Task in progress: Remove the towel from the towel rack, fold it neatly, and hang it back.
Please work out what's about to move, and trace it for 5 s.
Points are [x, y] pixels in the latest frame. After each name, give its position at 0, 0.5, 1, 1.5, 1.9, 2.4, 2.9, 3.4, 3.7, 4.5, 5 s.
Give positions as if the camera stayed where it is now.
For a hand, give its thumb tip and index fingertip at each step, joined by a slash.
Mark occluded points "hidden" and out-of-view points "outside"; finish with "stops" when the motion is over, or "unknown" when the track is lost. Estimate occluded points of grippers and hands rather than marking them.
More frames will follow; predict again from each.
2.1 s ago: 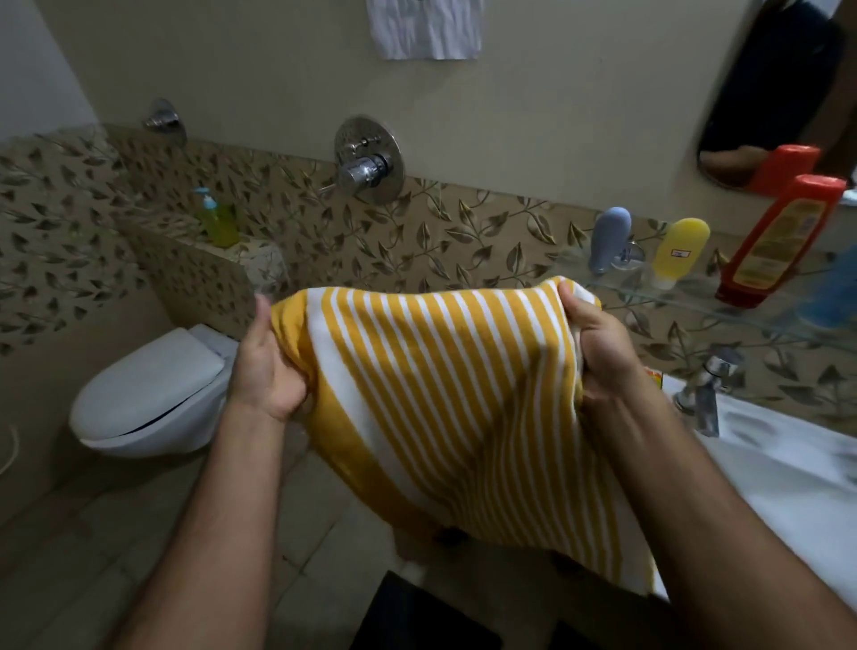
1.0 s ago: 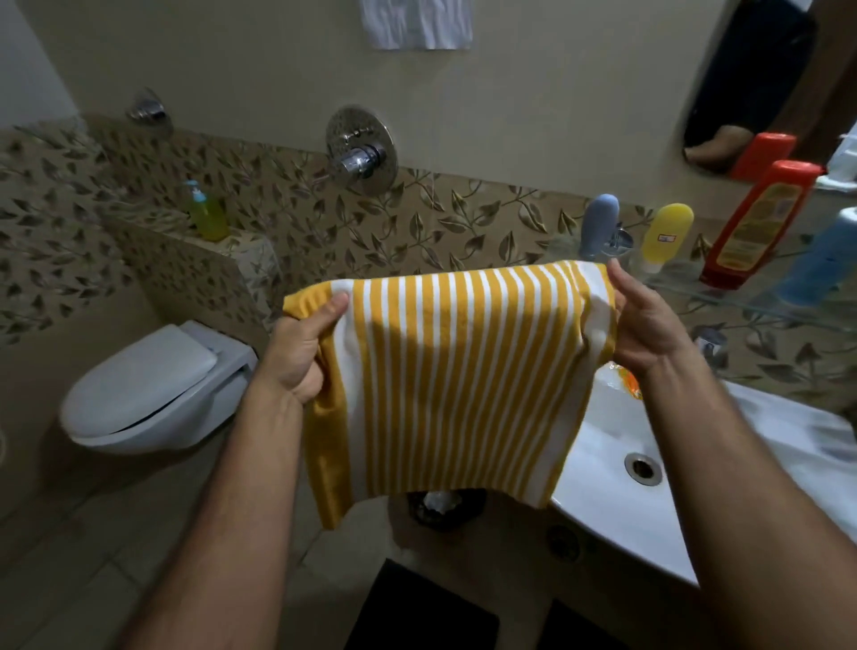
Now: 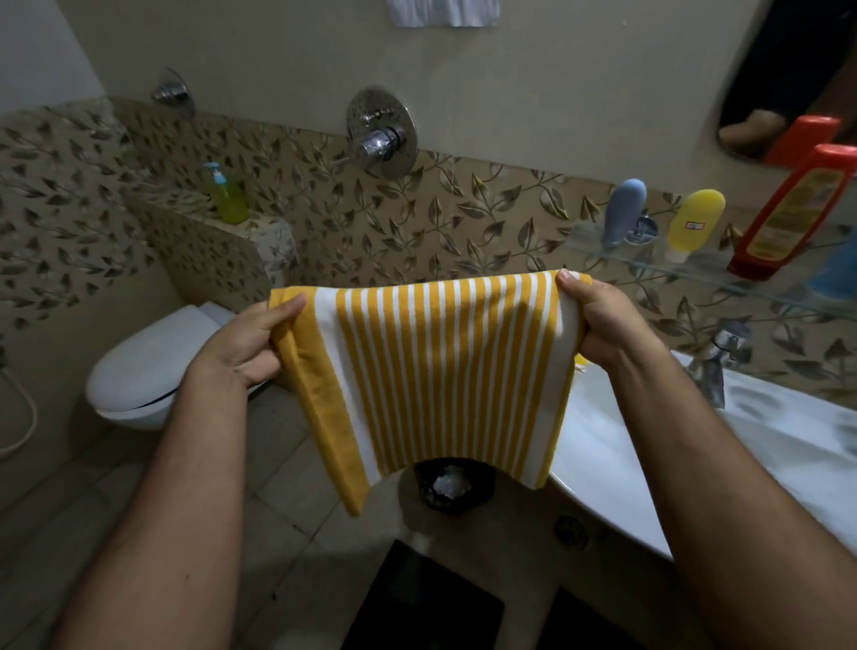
yellow and white striped towel: [431, 375] [422, 371] [411, 368] [422, 358] [429, 354] [430, 337] [462, 312] [484, 339] [490, 338] [532, 297] [551, 300]
left hand: [321, 296]/[327, 304] [316, 313]/[309, 291] [299, 292]/[260, 261] [313, 304]/[304, 262] [310, 298]/[303, 265] [294, 268]/[286, 251] [322, 241]/[317, 241] [347, 244]/[339, 241] [359, 234]/[349, 231] [418, 304]/[450, 308] [498, 346]/[488, 327]
right hand: [552, 275]/[541, 281] [538, 287]/[538, 289] [522, 285]/[516, 278] [533, 274]/[531, 258] [544, 274]/[542, 260] [547, 250]/[541, 250] [590, 212]/[589, 225] [603, 207]/[596, 218] [586, 273]/[587, 259] [599, 164]/[571, 166] [640, 176]/[599, 177]

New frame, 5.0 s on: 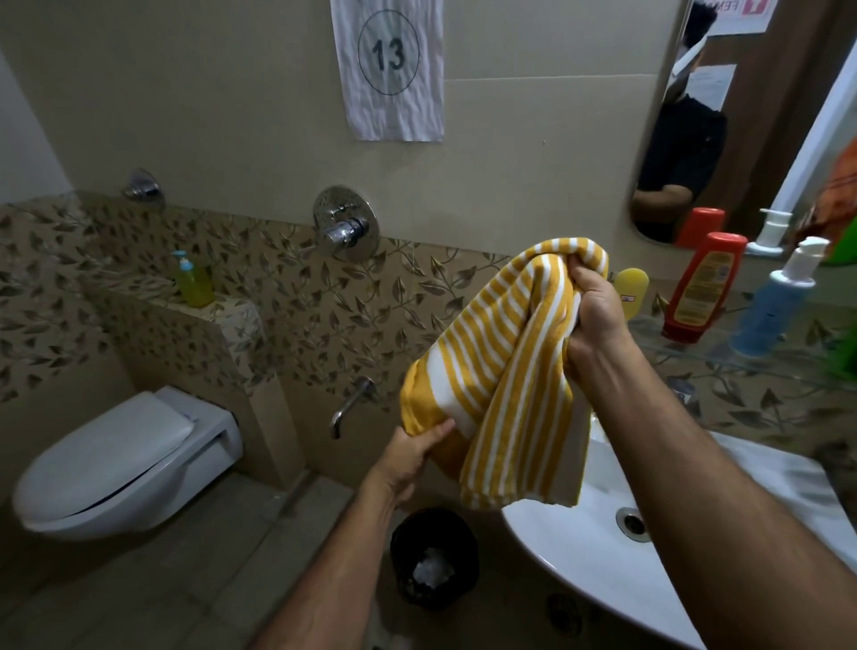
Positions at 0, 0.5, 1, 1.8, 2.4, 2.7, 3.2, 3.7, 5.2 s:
yellow and white striped towel: [509, 375] [468, 412] [456, 399] [448, 408] [435, 414] [436, 418] [434, 399] [436, 379] [461, 412]
left hand: [464, 424]/[454, 404] [390, 328]/[407, 341] [403, 294]/[419, 314] [342, 380]/[335, 370] [329, 375]/[269, 349] [329, 399]/[278, 324] [311, 370]/[273, 338] [308, 367]/[301, 347] [454, 370]/[453, 356]
right hand: [571, 265]/[538, 266] [542, 338]/[537, 343] [559, 419]/[496, 416] [535, 341]/[530, 349] [522, 349]/[523, 360] [533, 374]/[527, 350] [536, 346]/[566, 308] [541, 321]/[548, 324] [498, 306]/[498, 310]

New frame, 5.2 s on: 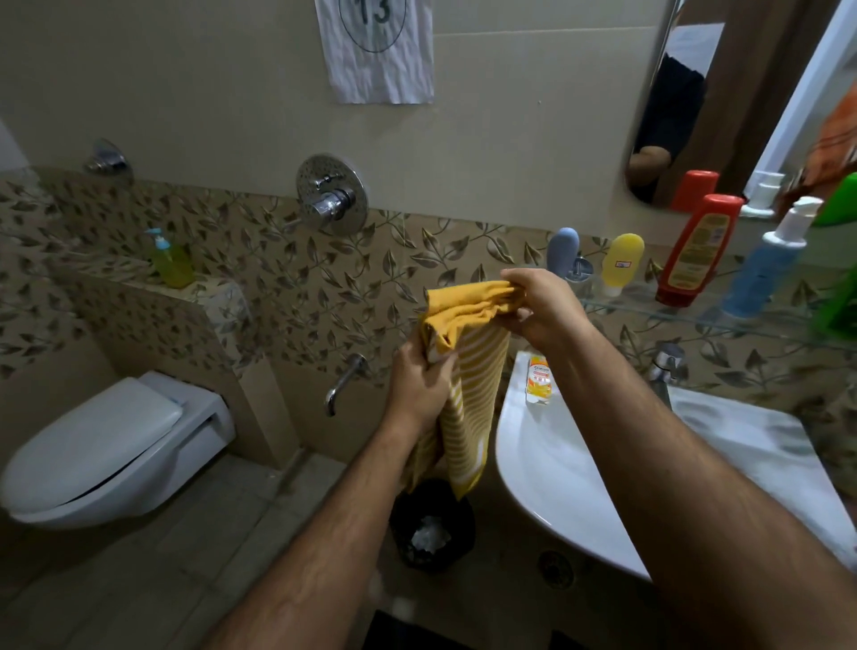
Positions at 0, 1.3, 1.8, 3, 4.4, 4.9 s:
yellow and white striped towel: [466, 382] [782, 365] outside hidden hidden hidden
left hand: [458, 340]/[457, 326] [773, 239]/[752, 238] outside unknown
right hand: [499, 274]/[500, 278] outside outside unknown

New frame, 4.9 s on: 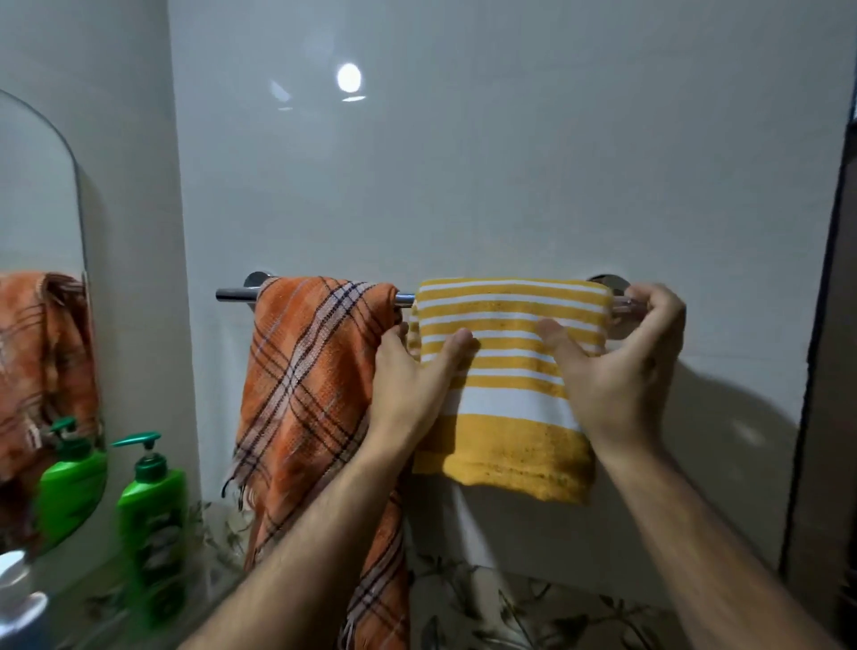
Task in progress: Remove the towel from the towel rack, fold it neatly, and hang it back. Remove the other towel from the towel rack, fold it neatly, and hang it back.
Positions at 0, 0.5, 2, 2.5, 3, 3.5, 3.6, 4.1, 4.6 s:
orange plaid towel: [315, 422] [315, 422] [284, 531] outside outside outside outside hidden hidden
left hand: [474, 331]/[426, 321] [488, 345]/[436, 319] [125, 380]/[176, 414] unknown
right hand: [544, 319]/[627, 292] [539, 351]/[633, 304] [301, 411]/[306, 420] unknown

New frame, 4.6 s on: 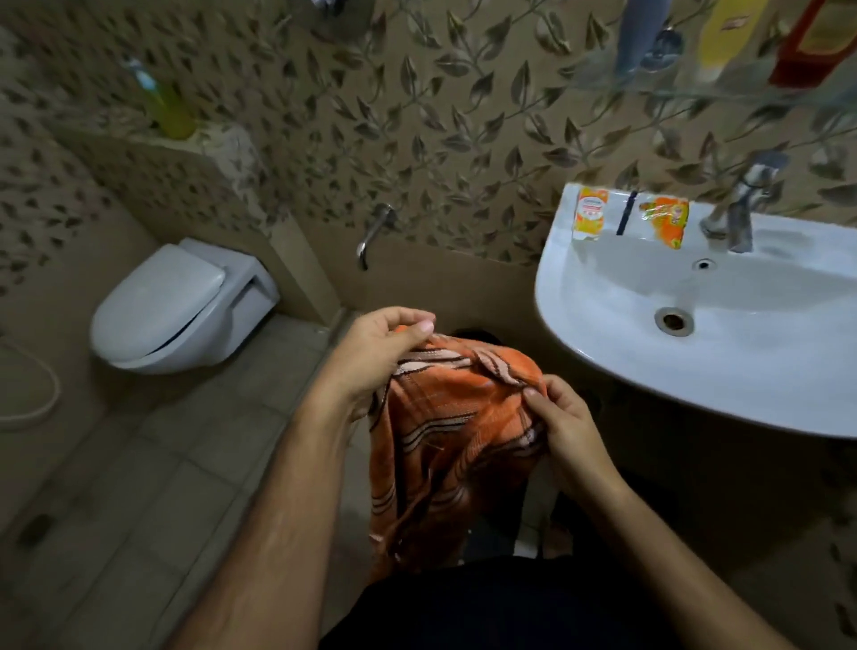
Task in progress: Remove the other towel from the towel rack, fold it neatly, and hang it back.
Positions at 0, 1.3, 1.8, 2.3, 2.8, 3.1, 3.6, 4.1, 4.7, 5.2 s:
orange plaid towel: [449, 429] [503, 360] [465, 296] [438, 310] [436, 332] [428, 343] [419, 320] [405, 305] [391, 334] [413, 355]
left hand: [431, 327]/[439, 325] [502, 217]/[508, 200] [418, 266]/[391, 274] [410, 217]/[407, 216] [388, 247]/[378, 240] [398, 250]/[385, 236] [273, 290]/[267, 297] [276, 263]/[265, 267] [181, 316]/[174, 320] [306, 290]/[286, 269]
right hand: [521, 389]/[512, 386] [472, 288]/[454, 265] [461, 160]/[492, 155] [415, 201]/[417, 228] [398, 208]/[404, 149] [388, 241]/[421, 242] [429, 177]/[455, 179] [393, 200]/[415, 197] [443, 151]/[444, 160] [390, 224]/[366, 194]

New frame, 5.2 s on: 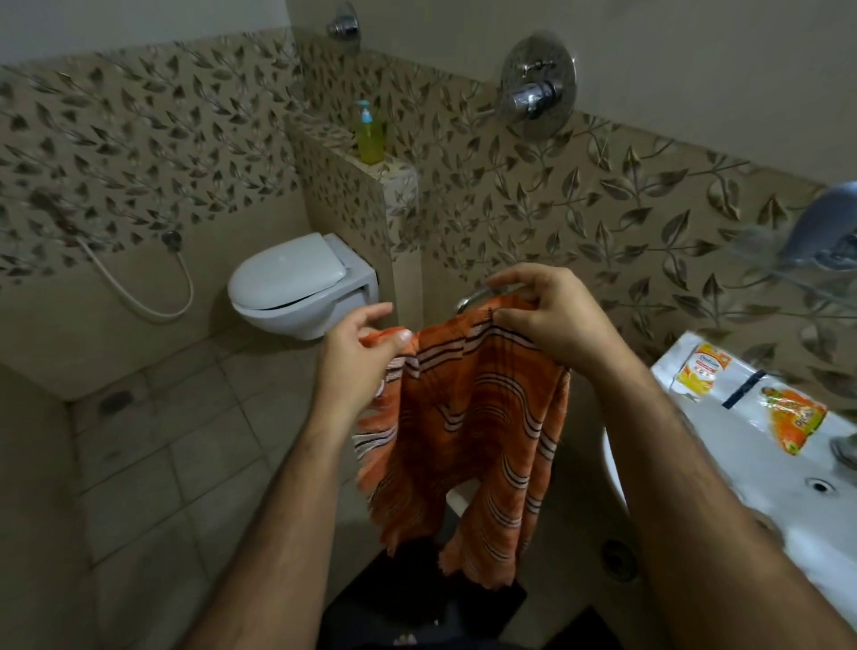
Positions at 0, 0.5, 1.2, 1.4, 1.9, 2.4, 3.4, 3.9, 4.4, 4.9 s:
orange plaid towel: [462, 429] [483, 436] [441, 401] [455, 419] [461, 462] [462, 445] [447, 451] [443, 431] [461, 473] [464, 451]
left hand: [403, 332]/[396, 308] [443, 329]/[449, 323] [374, 253]/[383, 248] [384, 302]/[375, 282] [438, 348]/[447, 335] [419, 339]/[422, 318] [401, 319]/[405, 322] [373, 302]/[380, 304] [442, 357]/[454, 347] [410, 322]/[418, 322]
right hand: [495, 312]/[486, 279] [486, 335]/[487, 305] [484, 353]/[487, 373] [488, 318]/[477, 327] [444, 340]/[447, 352] [475, 333]/[480, 346] [484, 334]/[494, 352] [461, 365]/[467, 374] [449, 356]/[457, 365] [494, 360]/[504, 369]

